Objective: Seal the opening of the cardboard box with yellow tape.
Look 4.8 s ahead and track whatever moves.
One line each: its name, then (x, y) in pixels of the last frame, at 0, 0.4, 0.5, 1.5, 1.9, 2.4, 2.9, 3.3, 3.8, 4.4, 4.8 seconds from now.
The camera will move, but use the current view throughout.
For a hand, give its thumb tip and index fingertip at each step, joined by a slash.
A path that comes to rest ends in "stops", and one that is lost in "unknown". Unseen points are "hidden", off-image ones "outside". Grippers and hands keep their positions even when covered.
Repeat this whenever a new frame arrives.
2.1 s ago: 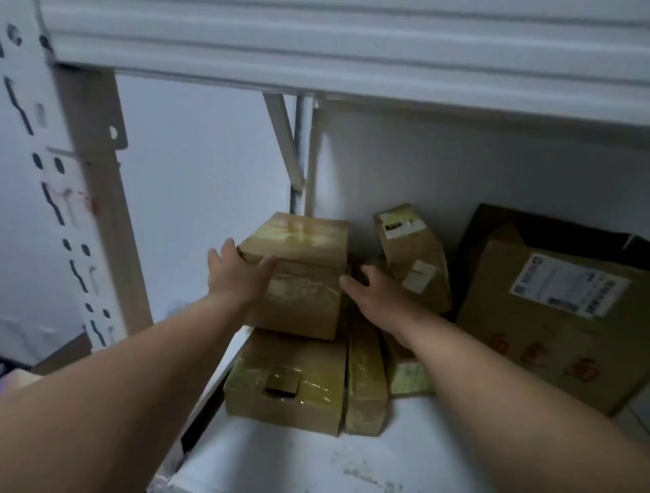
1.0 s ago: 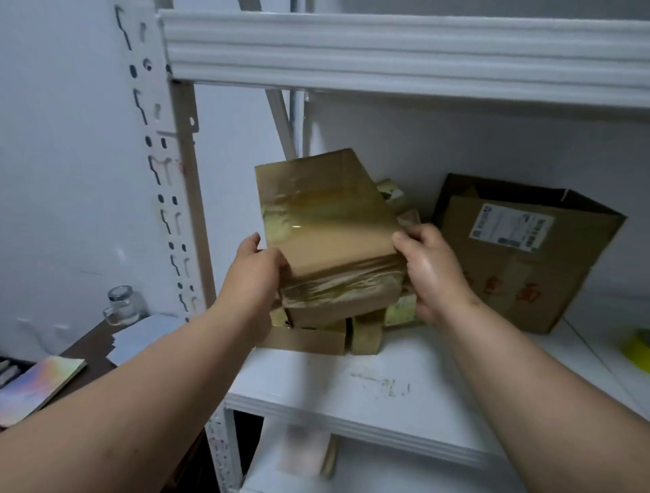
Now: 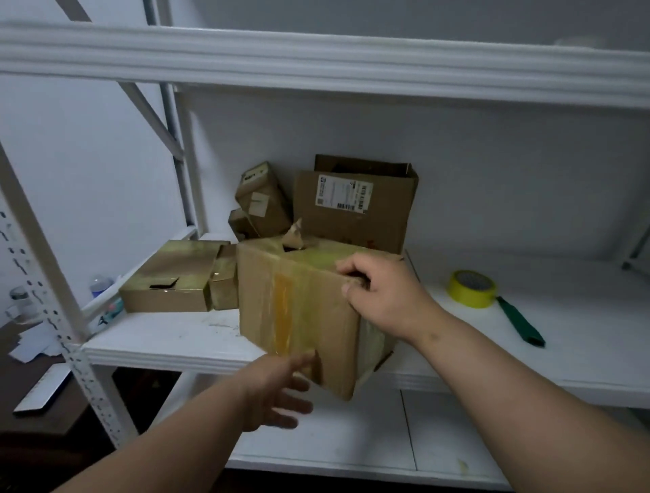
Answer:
taped brown cardboard box: (313, 310) (312, 308) (313, 308) (315, 290) (312, 292) (321, 288) stops
yellow tape roll: (472, 288) (472, 288) (472, 288) (472, 288) (472, 288) (472, 288) (464, 292) (455, 279) (448, 252) (294, 233) (284, 217)
left hand: (314, 351)/(310, 372) (219, 284)/(209, 288) (231, 263)/(218, 260) (295, 264)/(299, 257) (302, 297)/(302, 256) (449, 298)/(456, 286) (456, 300)/(451, 291) (451, 288)/(441, 276) (447, 219)/(417, 201) (251, 196)/(252, 207) (232, 204)/(236, 208)
right hand: (343, 282)/(332, 273) (371, 288)/(370, 271) (367, 279)/(384, 261) (364, 255)/(373, 236) (366, 248)/(370, 240) (453, 299)/(456, 284) (486, 299)/(471, 283) (475, 285)/(468, 278) (475, 273)/(462, 259) (295, 227)/(299, 225) (283, 191)/(290, 213)

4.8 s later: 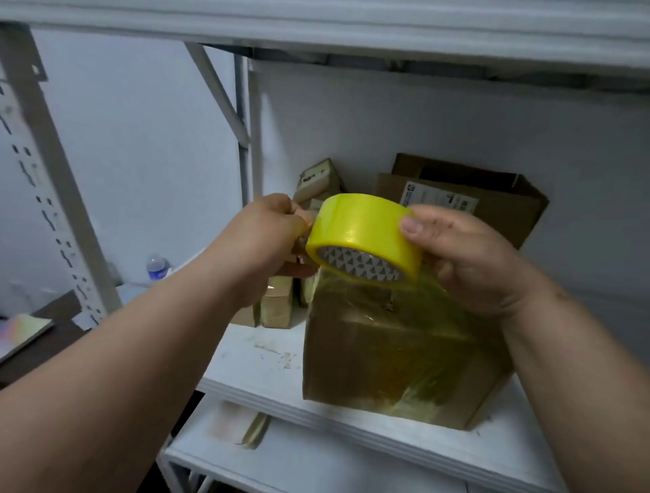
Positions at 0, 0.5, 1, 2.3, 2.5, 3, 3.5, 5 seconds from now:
yellow tape roll: (366, 239) (390, 236) (401, 241) hidden hidden hidden (408, 442) (356, 405)
left hand: (305, 219)/(311, 226) (308, 222)/(308, 227) (275, 215)/(280, 216) unknown
right hand: (402, 225)/(385, 244) (366, 191)/(387, 215) (405, 232)/(386, 188) unknown

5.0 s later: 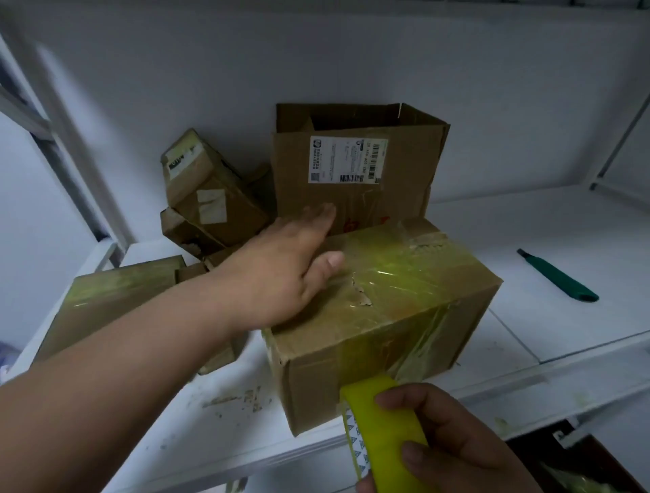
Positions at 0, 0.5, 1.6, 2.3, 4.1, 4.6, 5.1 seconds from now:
taped brown cardboard box: (376, 315) (376, 315) (376, 315) (376, 315) (377, 313) (373, 329) (345, 352)
yellow tape roll: (386, 439) (391, 449) (379, 438) (379, 438) (374, 438) (370, 338) (320, 312)
left hand: (346, 255)/(336, 204) (367, 349)/(384, 283) (364, 340)/(329, 267) (318, 272)/(290, 239) (319, 366)/(303, 291) (269, 272)/(249, 260) (311, 376)/(240, 274)
right hand: (396, 462)/(375, 416) (414, 478)/(384, 420) (351, 289)/(355, 250) (344, 258)/(340, 236) (370, 489)/(347, 433) (398, 373)/(367, 342) (318, 273)/(316, 299)

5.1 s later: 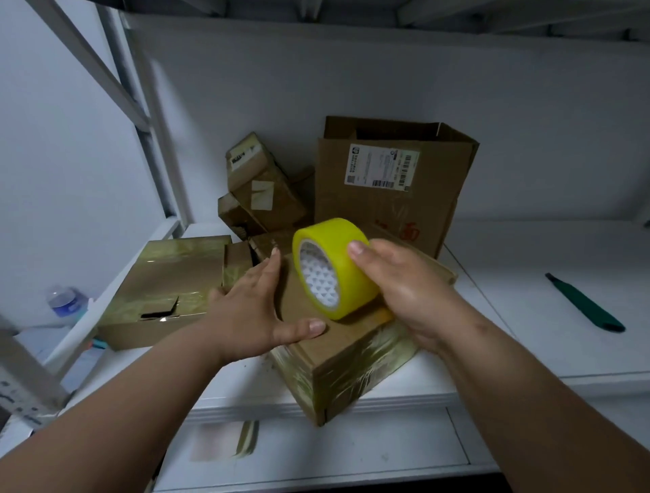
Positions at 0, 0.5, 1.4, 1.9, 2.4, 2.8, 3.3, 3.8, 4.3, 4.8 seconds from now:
taped brown cardboard box: (355, 325) (360, 314) (386, 293) (371, 320) (398, 309) (388, 297) (370, 345) (376, 336) (382, 327) (390, 317)
yellow tape roll: (335, 268) (435, 449) (438, 312) (391, 257) (405, 430) (418, 427) (396, 281) (402, 297) (410, 314) (418, 335)
left hand: (322, 325)/(278, 246) (325, 331)/(306, 266) (343, 249)/(345, 242) (342, 323)/(317, 243) (360, 322)/(321, 242) (357, 317)/(344, 251) (318, 286)/(320, 244) unknown
right hand: (336, 234)/(334, 263) (484, 469)/(426, 425) (464, 364)/(418, 293) (423, 216)/(373, 243) (387, 403)/(375, 411) (414, 445)/(381, 402) (395, 241)/(375, 262) unknown

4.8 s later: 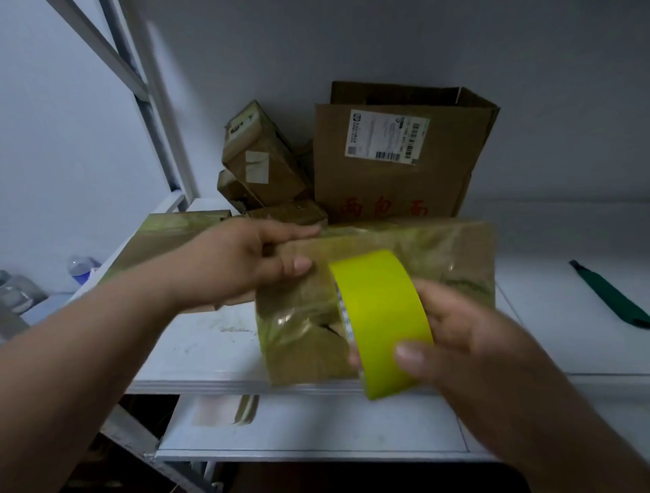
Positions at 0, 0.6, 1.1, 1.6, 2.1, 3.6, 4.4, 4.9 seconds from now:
taped brown cardboard box: (374, 300) (343, 258) (337, 259) (363, 244) (356, 243) (350, 272) (357, 326) (366, 323)
yellow tape roll: (381, 323) (350, 189) (340, 202) (373, 313) (365, 342) (364, 331) (355, 296) (342, 248)
left hand: (315, 266)/(329, 231) (302, 273)/(318, 183) (297, 228)/(302, 173) (298, 227)/(313, 175) (297, 215)/(309, 176) (314, 259)/(341, 204) (306, 253)/(329, 235) (318, 285)/(298, 220)
right hand: (384, 371)/(354, 306) (353, 125)/(337, 169) (340, 177)/(325, 193) (404, 334)/(361, 290) (368, 338)/(353, 327) (390, 326)/(360, 310) (374, 311)/(348, 285) (351, 231)/(329, 239)

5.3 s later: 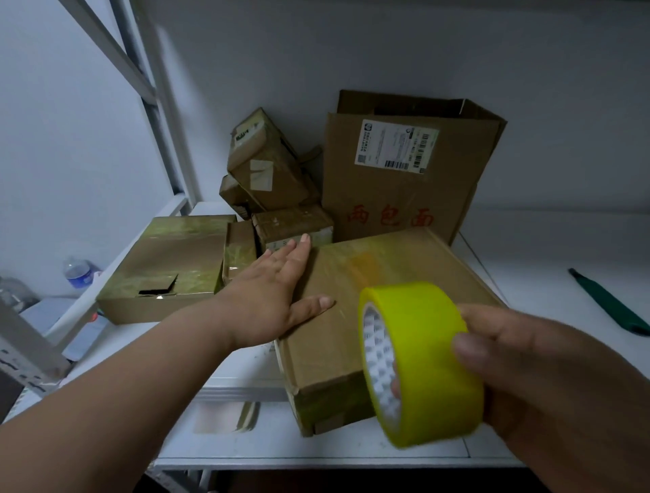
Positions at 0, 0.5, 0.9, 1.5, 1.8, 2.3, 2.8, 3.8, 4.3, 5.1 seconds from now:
taped brown cardboard box: (376, 320) (390, 326) (392, 319) (384, 292) (380, 282) (384, 288) (387, 283) (376, 360) (381, 314) (390, 304)
yellow tape roll: (388, 337) (417, 451) (413, 438) (412, 252) (365, 194) (401, 238) (402, 372) (392, 263) (380, 222) (428, 300)
left hand: (331, 297)/(312, 232) (336, 296)/(322, 240) (373, 377)/(358, 277) (348, 228)/(331, 233) (340, 278)/(319, 213) (327, 237)/(328, 211) (329, 235)/(328, 209) (334, 271)/(320, 241) (351, 347)/(331, 253) (363, 333)/(341, 243)

